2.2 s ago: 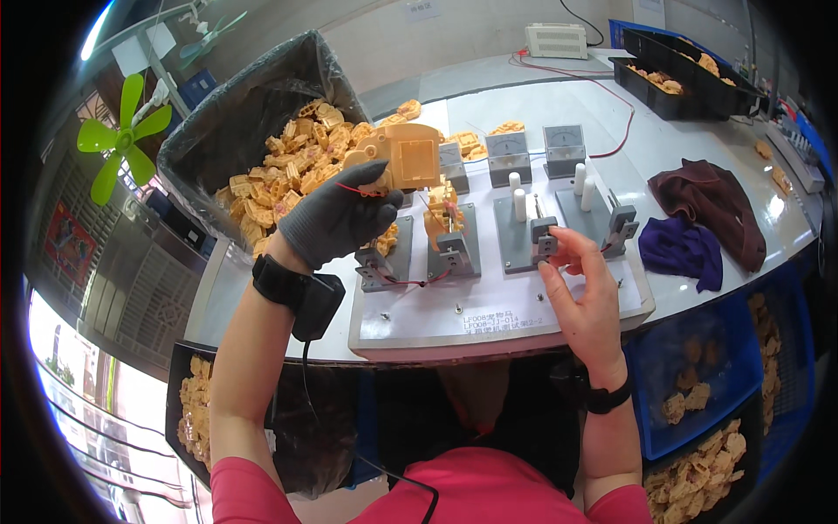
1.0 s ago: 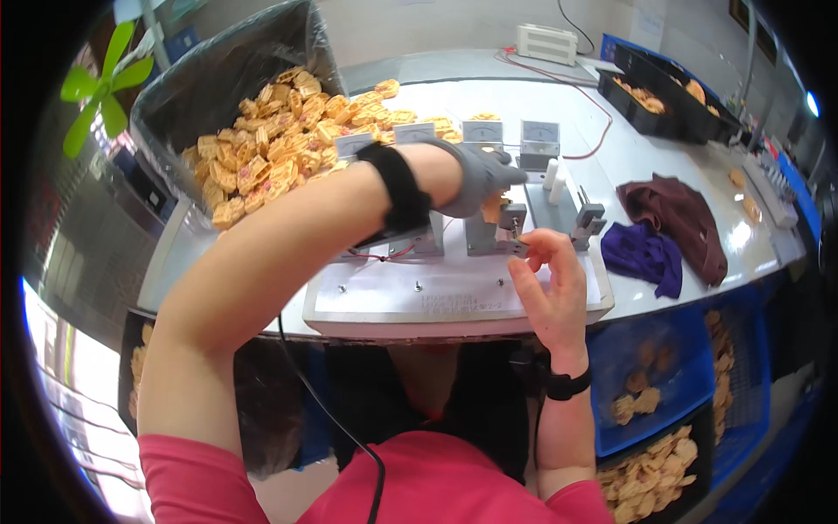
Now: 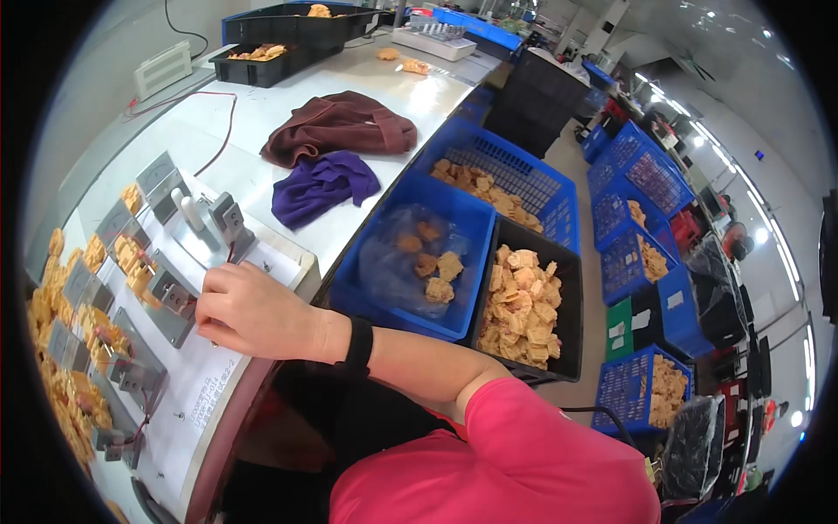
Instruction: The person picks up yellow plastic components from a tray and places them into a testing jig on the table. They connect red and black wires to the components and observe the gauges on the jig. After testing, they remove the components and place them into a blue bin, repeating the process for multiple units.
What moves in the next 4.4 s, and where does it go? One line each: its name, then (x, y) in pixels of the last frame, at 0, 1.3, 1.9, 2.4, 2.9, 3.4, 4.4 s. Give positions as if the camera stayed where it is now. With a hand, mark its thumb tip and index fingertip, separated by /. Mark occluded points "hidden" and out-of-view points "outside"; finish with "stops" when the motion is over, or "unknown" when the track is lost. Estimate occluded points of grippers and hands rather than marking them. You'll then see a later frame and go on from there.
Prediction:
left hand: (171, 512)/(142, 490) outside/(141, 482) (164, 500)/(158, 481) stops
right hand: (208, 333)/(212, 324) (217, 344)/(221, 337) (241, 334)/(233, 326) (245, 326)/(236, 320) (246, 325)/(237, 320) (244, 325)/(235, 321) (243, 317)/(236, 313)

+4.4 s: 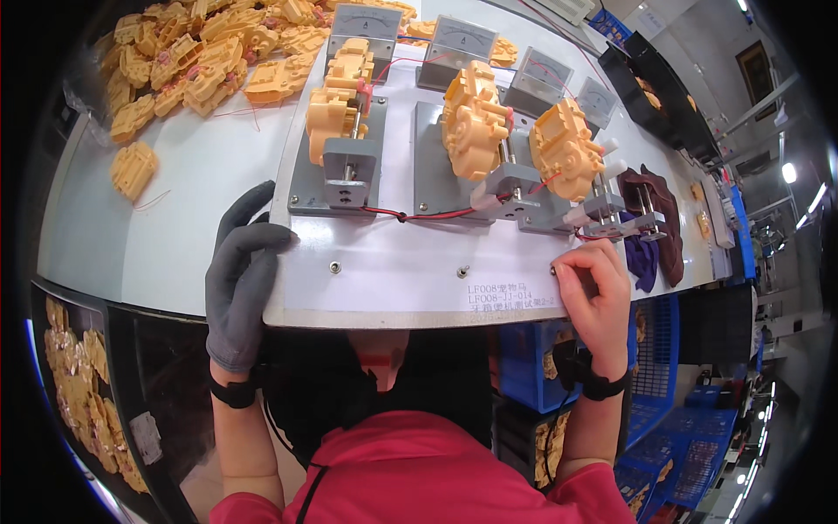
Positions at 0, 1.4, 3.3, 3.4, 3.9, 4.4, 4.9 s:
left hand: (267, 263)/(288, 239) (274, 268)/(293, 239) (314, 274)/(309, 257) (313, 272)/(310, 255) (316, 273)/(311, 258) (305, 270)/(299, 252) (257, 241)/(265, 215)
right hand: (561, 271)/(564, 265) (476, 279)/(482, 268) (465, 282)/(484, 272) (464, 280)/(485, 272) (463, 277)/(480, 272) (458, 280)/(471, 279) (451, 270)/(474, 281)

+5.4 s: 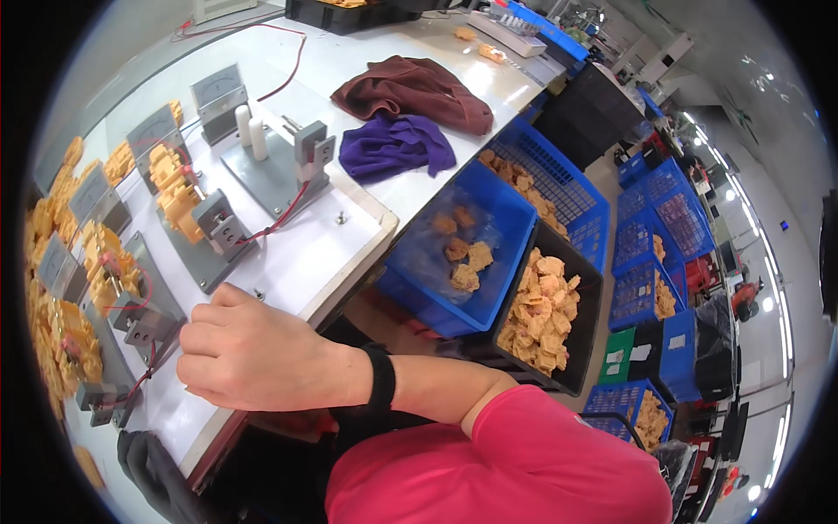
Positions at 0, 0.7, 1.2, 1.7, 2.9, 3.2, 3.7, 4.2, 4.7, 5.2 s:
left hand: (148, 448)/(142, 434) (174, 441)/(161, 435) (168, 441)/(158, 436) (174, 442)/(161, 437) (172, 456)/(163, 450) (172, 455)/(164, 449) (174, 458)/(167, 451) (181, 456)/(168, 451) (185, 450)/(170, 445) (87, 424)/(70, 389)
right hand: (200, 377)/(213, 375) (219, 366)/(205, 362) (209, 349)/(199, 344) (293, 281)/(283, 269) (281, 281)/(273, 277) (279, 290)/(274, 282) (277, 288)/(272, 283) (284, 281)/(278, 277) (289, 273)/(286, 271) (171, 462)/(119, 401)

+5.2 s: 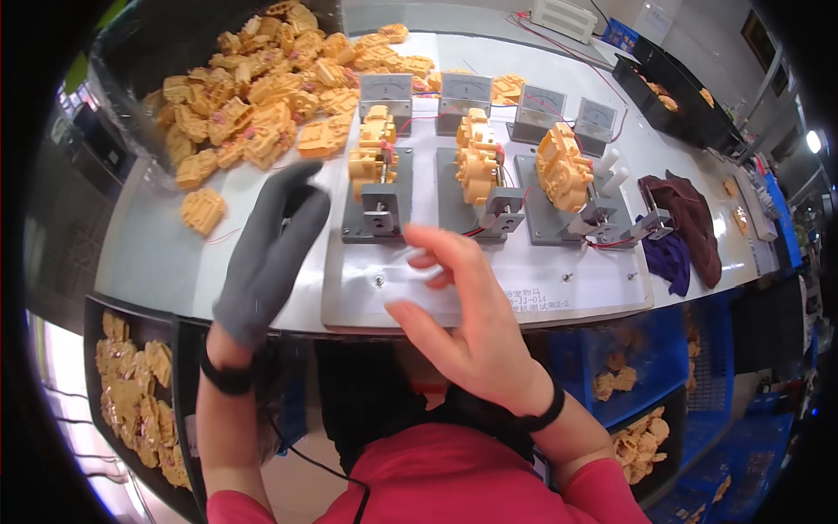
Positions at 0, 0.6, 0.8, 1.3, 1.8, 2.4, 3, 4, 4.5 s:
yellow plastic gearbox: (373, 151) (390, 120) (393, 120) (115, 352) hidden hidden hidden hidden hidden
left hand: (318, 204)/(317, 169) (412, 150)/(392, 110) (424, 95)/(393, 77) (108, 358)/(111, 351) (283, 282)/(261, 223) (314, 291)/(299, 247) (334, 298)/(325, 242) unknown
right hand: (398, 307)/(417, 232) (388, 274)/(391, 219) (390, 275)/(395, 218) (362, 288)/(377, 202) (492, 291)/(499, 281) (469, 296)/(479, 281) (479, 294)/(488, 282) stops

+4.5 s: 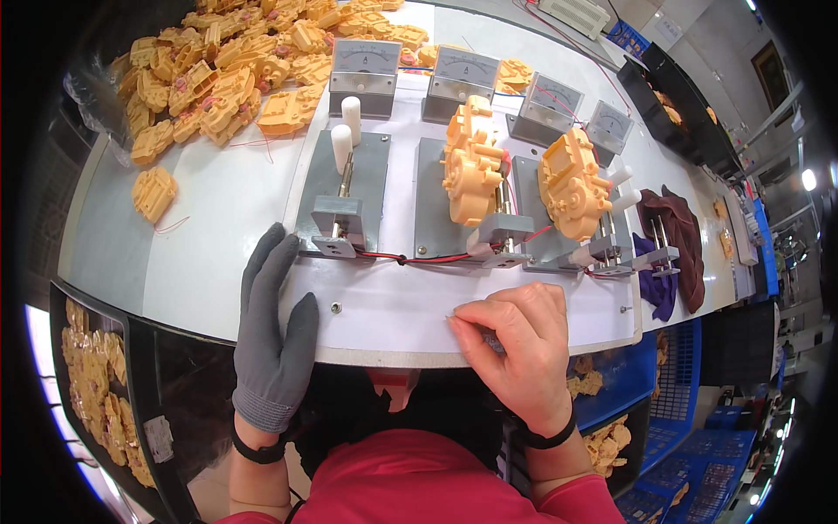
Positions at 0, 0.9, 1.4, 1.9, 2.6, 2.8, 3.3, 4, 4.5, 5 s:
right hand: (459, 321)/(470, 316) (449, 310)/(471, 313) (453, 304)/(471, 312) (449, 305)/(467, 307) (442, 305)/(462, 303) (446, 303)/(464, 304) (460, 314)/(471, 310) stops

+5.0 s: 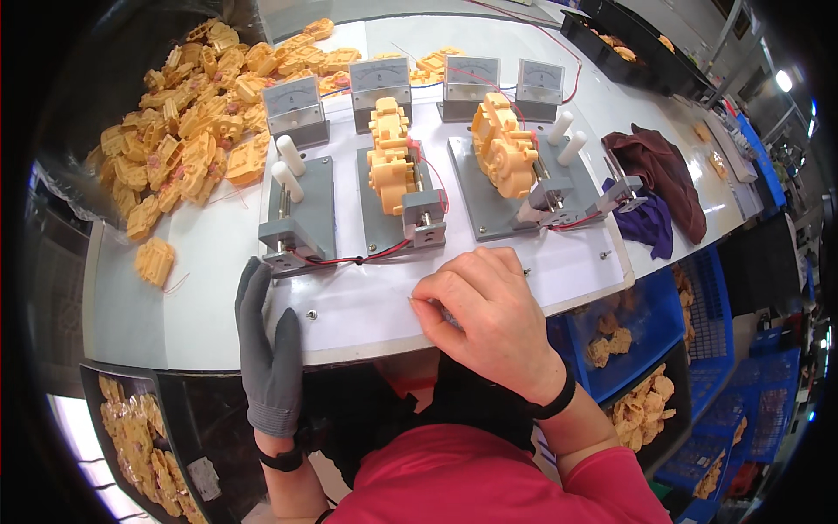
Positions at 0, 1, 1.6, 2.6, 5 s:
yellow plastic gearbox: (390, 156) (390, 156) (390, 156) (361, 136) hidden
right hand: (426, 298)/(432, 297) (413, 299)/(426, 294) (425, 297)/(433, 295) (391, 300)/(400, 239) (511, 275)/(517, 266)

